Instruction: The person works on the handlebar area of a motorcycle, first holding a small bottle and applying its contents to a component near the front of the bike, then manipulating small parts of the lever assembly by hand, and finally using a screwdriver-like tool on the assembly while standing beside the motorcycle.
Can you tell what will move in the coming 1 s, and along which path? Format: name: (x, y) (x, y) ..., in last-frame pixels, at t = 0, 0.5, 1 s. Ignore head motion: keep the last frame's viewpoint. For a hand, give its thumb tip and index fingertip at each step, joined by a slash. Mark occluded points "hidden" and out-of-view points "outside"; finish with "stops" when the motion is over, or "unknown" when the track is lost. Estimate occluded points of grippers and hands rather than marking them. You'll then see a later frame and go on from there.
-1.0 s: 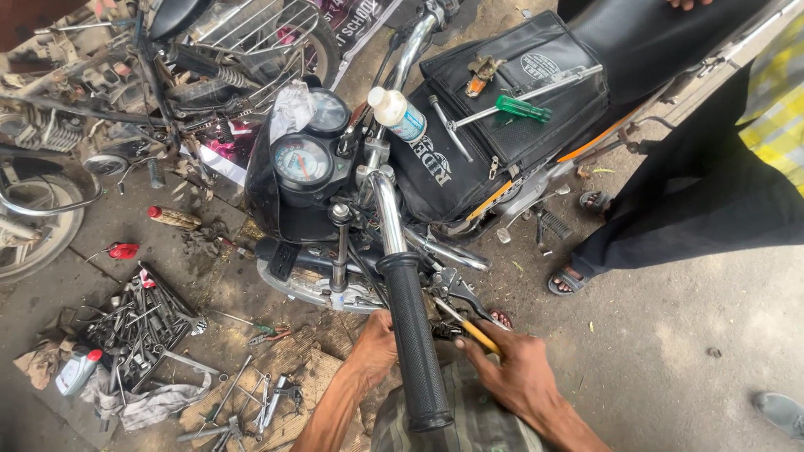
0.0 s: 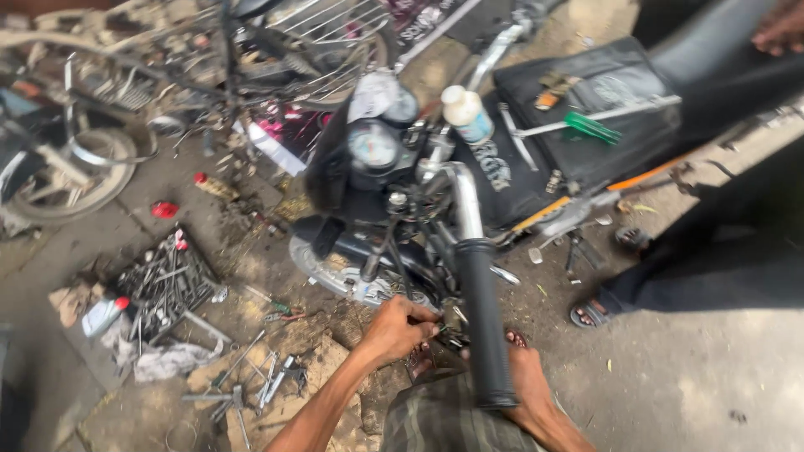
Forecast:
small yellow-handled brush: (486, 335) (472, 337) (562, 311)
right hand: (481, 358)/(476, 352) (462, 351)/(467, 349) (585, 314)/(584, 300)

